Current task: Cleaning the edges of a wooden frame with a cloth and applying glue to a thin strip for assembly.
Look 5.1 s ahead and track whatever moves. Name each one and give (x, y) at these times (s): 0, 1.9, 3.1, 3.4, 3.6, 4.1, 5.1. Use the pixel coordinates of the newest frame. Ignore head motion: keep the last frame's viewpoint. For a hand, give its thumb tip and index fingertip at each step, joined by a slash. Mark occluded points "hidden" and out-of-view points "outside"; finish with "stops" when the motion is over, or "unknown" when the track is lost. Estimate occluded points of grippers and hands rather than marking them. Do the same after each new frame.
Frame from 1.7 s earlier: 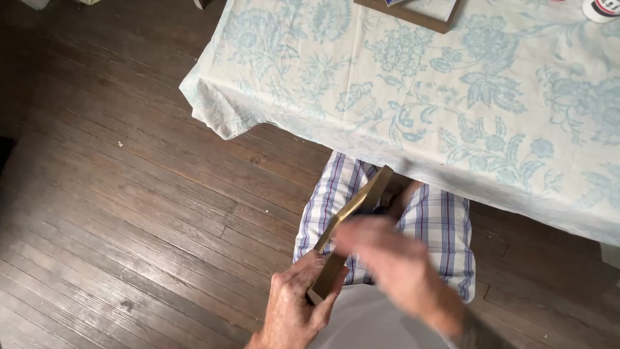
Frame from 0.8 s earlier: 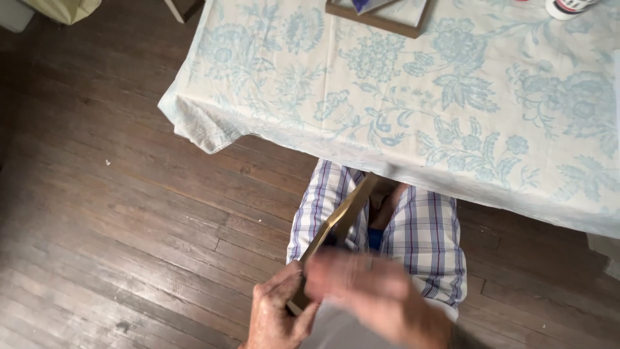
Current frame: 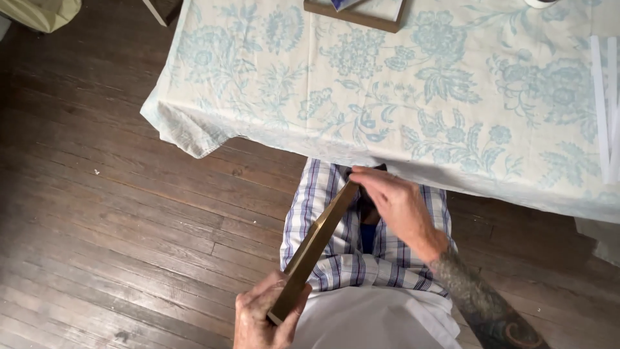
brown wooden picture frame: (313, 248) (401, 155) (419, 95) (408, 102) (410, 101) (433, 89) (415, 101)
black cloth: (351, 175) (424, 170) (511, 83) (468, 108) outside (426, 84) (388, 126)
left hand: (306, 295)/(306, 293) (363, 249)/(352, 248) (384, 156)/(370, 176) (380, 155)/(366, 176) (381, 155)/(368, 177) (386, 165)/(380, 156) (388, 166)/(383, 164)
right hand: (365, 187)/(355, 175) (397, 237)/(381, 207) (494, 53)/(488, 26) (482, 64)/(462, 44) (494, 38)/(483, 18) (401, 127)/(387, 108) (374, 179)/(353, 167)

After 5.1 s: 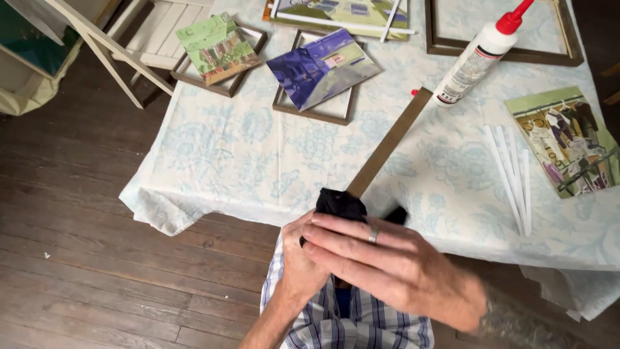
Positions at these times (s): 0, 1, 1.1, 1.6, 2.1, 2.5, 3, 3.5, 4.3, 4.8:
brown wooden picture frame: (363, 182) (375, 169) (372, 171) (369, 175) (374, 172) (374, 178) (376, 183) (376, 184) (325, 187) (352, 196)
black cloth: (343, 207) (380, 185) (347, 195) (397, 147) (429, 90) (426, 140) (429, 140) (455, 166) (438, 229) (519, 213)
left hand: (349, 235)/(345, 233) (349, 224)/(345, 242) (342, 228)/(339, 245) (353, 224)/(338, 247) (360, 219)/(351, 236) (361, 224)/(363, 231) (364, 229)/(364, 237) (374, 247)/(367, 234) (347, 262)/(354, 251) (319, 266)/(309, 266)
right hand: (338, 249)/(319, 242) (356, 225)/(338, 206) (341, 235)/(332, 216) (398, 149)/(379, 140) (425, 121)/(408, 111) (413, 132)/(405, 120) (428, 127)/(417, 116) (456, 147)/(451, 103) (417, 213)/(404, 189) (481, 206)/(489, 180)

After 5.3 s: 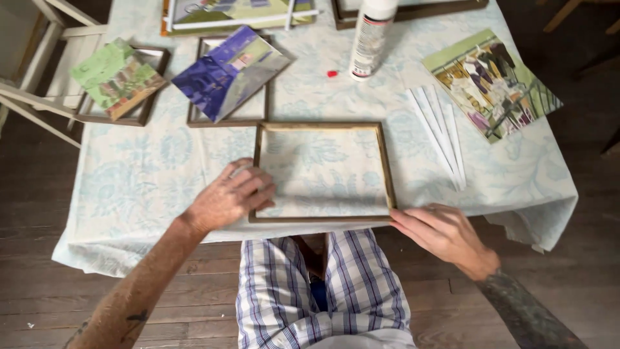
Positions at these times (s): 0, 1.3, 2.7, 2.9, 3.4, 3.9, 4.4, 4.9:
black cloth: hidden (417, 183) (406, 194) (394, 149) (397, 150) (399, 150) (403, 173) (413, 208)
left hand: (273, 199)/(269, 192) (367, 140)/(365, 112) stops
right hand: (398, 222)/(393, 215) (407, 156)/(400, 139) (386, 162)/(387, 162) (379, 120)/(378, 116) (382, 122)/(381, 118) (380, 123)/(381, 120) (382, 147)/(384, 144) (391, 181)/(393, 176)

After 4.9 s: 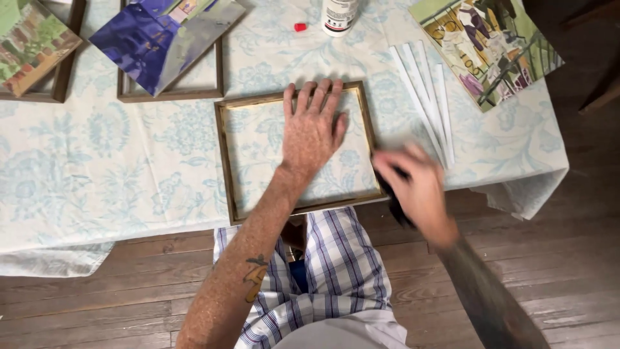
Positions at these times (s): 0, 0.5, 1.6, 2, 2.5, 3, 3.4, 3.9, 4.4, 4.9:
black cloth: (396, 194) (395, 194) (401, 213) (385, 160) (378, 123) (377, 121) (384, 178) (388, 203) (387, 200) (376, 163)
right hand: (373, 163)/(374, 157) (373, 161)/(373, 156) (379, 183)/(378, 178) (367, 143)/(369, 139) (362, 105)/(363, 99) (359, 93)/(361, 89) (375, 160)/(371, 157) (379, 185)/(373, 180) (377, 181)/(371, 178) (366, 141)/(364, 139)

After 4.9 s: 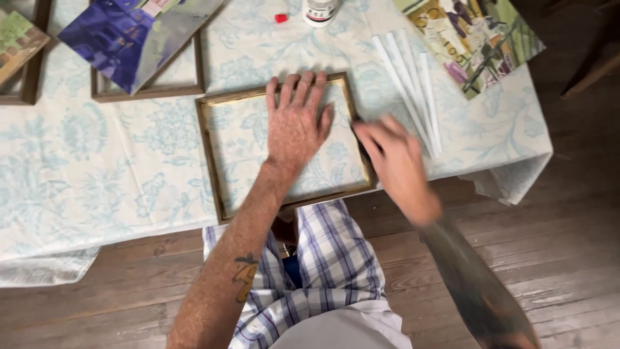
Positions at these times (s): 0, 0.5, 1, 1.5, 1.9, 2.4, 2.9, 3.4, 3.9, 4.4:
black cloth: (366, 155) (353, 90) (360, 100) (364, 105) (381, 183) (379, 193) (381, 197) (378, 174) (398, 234) (407, 241)
left hand: (332, 105)/(325, 72) (333, 105)/(327, 72) (332, 103)/(327, 71) (334, 105)/(328, 72) (333, 104)/(327, 71) (332, 105)/(327, 72) (332, 105)/(325, 71) (332, 105)/(327, 72) (372, 183)/(379, 157) (372, 188)/(368, 152)
right hand: (355, 132)/(353, 131) (348, 74)/(344, 68) (350, 82)/(347, 78) (348, 88)/(347, 87) (368, 162)/(364, 160) (370, 171)/(366, 165) (370, 176)/(367, 172) (363, 152)/(361, 148) (390, 223)/(389, 206) (400, 227)/(397, 213)

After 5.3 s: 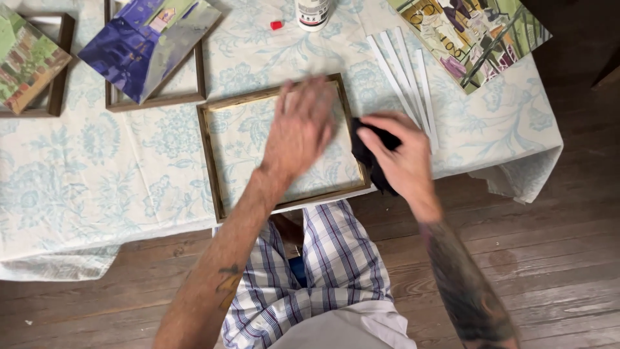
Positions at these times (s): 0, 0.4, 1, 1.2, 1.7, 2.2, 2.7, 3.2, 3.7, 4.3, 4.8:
black cloth: (374, 153) (349, 104) (364, 148) (354, 111) (352, 108) (351, 105) (350, 107) (353, 109) (356, 118) (366, 161) (417, 212)
left hand: (339, 126)/(335, 101) (318, 109)/(319, 78) (320, 109)/(319, 79) (322, 109)/(319, 78) (320, 107)/(318, 78) (319, 107)/(317, 80) (320, 108)/(318, 80) (317, 106)/(317, 80) (318, 107)/(318, 80) (318, 108)/(316, 80) (334, 132)/(348, 112)
right hand: (365, 135)/(363, 127) (333, 88)/(336, 84) (345, 132)/(349, 129) (337, 92)/(341, 88) (334, 89)/(340, 84) (333, 89)/(339, 84) (335, 91)/(338, 85) (335, 94)/(340, 85) (338, 100)/(344, 92) (349, 141)/(354, 134) (404, 190)/(411, 183)

